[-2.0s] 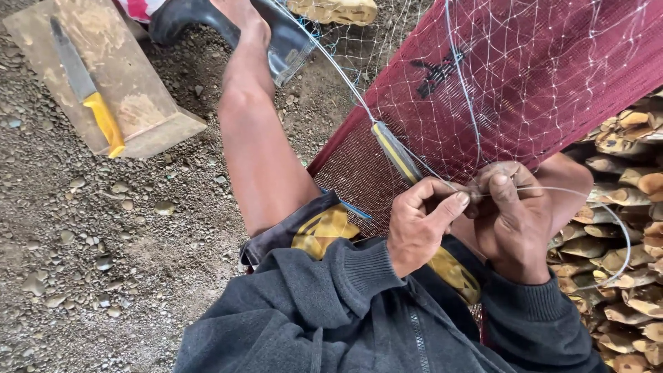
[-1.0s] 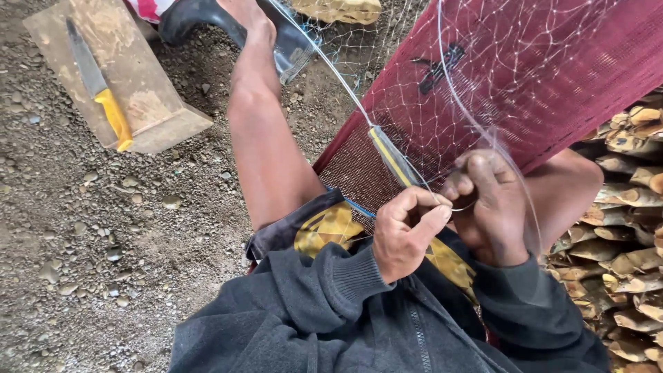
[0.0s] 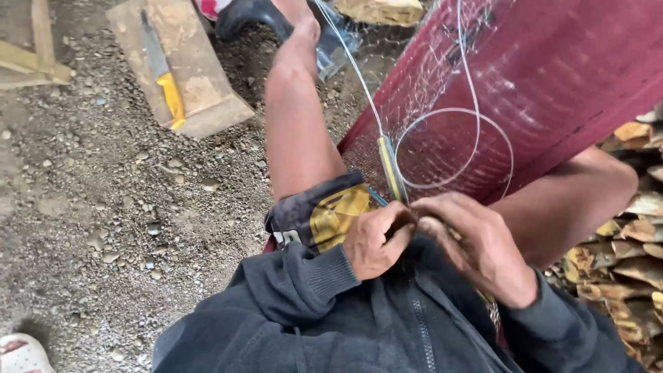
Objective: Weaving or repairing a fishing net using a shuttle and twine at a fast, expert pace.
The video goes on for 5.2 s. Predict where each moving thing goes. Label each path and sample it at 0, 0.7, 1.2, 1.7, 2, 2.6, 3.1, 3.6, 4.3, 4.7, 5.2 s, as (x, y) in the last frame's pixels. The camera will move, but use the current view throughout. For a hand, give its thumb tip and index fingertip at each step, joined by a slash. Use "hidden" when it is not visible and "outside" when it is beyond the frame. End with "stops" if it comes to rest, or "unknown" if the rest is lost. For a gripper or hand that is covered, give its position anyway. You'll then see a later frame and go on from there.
grey and yellow net float: (392, 169) (347, 182) (345, 168) (349, 151) (349, 157) (369, 153) (345, 162) (345, 149) (401, 123) (422, 106) (395, 135)
blue netting shuttle: (377, 197) hidden hidden hidden hidden hidden hidden hidden hidden hidden (284, 193)
clear mesh fishing net: (430, 73) (380, 80) (355, 56) outside (353, 33) (361, 32) (344, 42) (349, 30) (342, 22) (355, 15) (374, 18)
white nylon line: (471, 114) (393, 137) (383, 158) (395, 146) (388, 154) (413, 131) (395, 142) (397, 120) (430, 101) (453, 68) (427, 90)
left hand: (411, 228)/(412, 219) (361, 244)/(364, 247) (351, 252)/(350, 254) (362, 259)/(351, 262) (360, 267)/(353, 265) (369, 235)/(373, 226) (348, 151)/(357, 141) (345, 138)/(351, 124) (386, 125)/(381, 91) (342, 162)/(356, 162) (270, 239)/(278, 223)
right hand: (422, 221)/(419, 195) (367, 192)/(349, 183) (339, 181)/(340, 180) (344, 170)/(349, 171) (349, 177)/(354, 173) (376, 161)/(375, 162) (346, 189)/(344, 192) (357, 171)/(358, 190) (431, 135)/(413, 157) (455, 119)/(434, 145) (422, 140)/(407, 169)

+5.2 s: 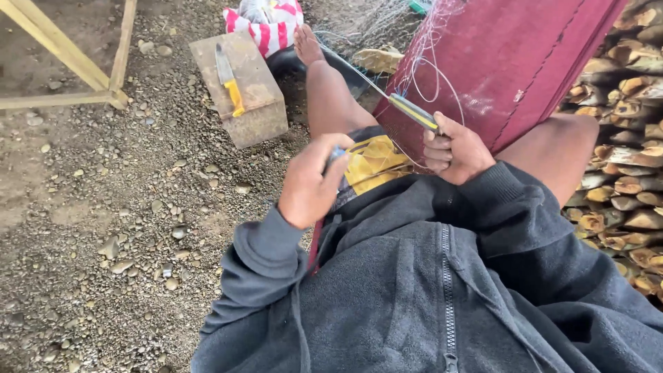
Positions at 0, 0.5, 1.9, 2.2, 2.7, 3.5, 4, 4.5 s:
grey and yellow net float: (415, 113) (408, 125) (394, 115) (396, 117) (409, 110) (433, 98) (424, 110) (405, 122)
blue netting shuttle: (337, 155) (359, 157) (385, 166) (387, 166) (374, 174) (337, 188) (281, 120) (334, 145)
white nylon line: (437, 73) (440, 70) (434, 70) (437, 70) (443, 65) (446, 58) (444, 66) (441, 78)
left hand: (344, 156)/(351, 142) (373, 158)/(386, 141) (392, 105)/(382, 115) (394, 105)/(384, 114) (384, 113)/(385, 118) (339, 150)/(342, 137) (272, 131)/(274, 107) (328, 152)/(335, 141)
right hand: (436, 110)/(428, 133) (426, 125)/(425, 146) (410, 137)/(408, 128) (410, 135)/(405, 144) (424, 130)/(416, 137) (451, 112)/(447, 118) (445, 122)/(442, 129) (420, 144)/(419, 148)

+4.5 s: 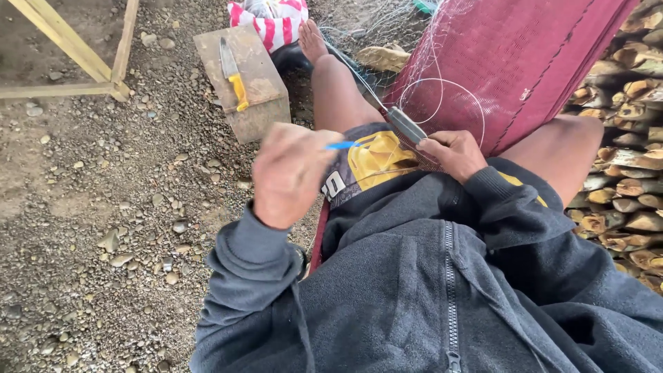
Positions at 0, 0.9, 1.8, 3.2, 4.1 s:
blue netting shuttle: (340, 145) (512, 234) (505, 238) (518, 236) (493, 226)
left hand: (334, 152)/(341, 140) (492, 230)/(496, 221) (484, 228)/(490, 225) (501, 230)/(499, 224) (470, 219)/(473, 218)
right hand: (421, 147)/(421, 151) (418, 135)/(418, 145) (415, 142)/(412, 150) (426, 133)/(423, 146) (428, 131)/(426, 134)

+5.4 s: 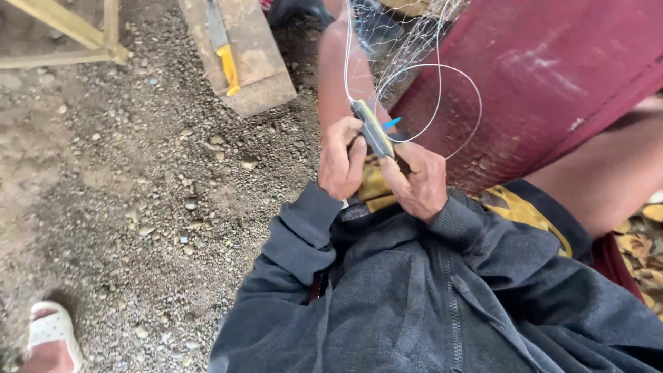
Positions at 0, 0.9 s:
grey and yellow net float: (373, 128) (331, 111)
blue netting shuttle: (388, 124) (327, 70)
clear mesh fishing net: (409, 36) outside
white nylon line: (439, 67) (381, 66)
left hand: (363, 135)/(359, 117) (331, 112)/(304, 67)
right hand: (385, 157)/(393, 166) (348, 143)/(358, 151)

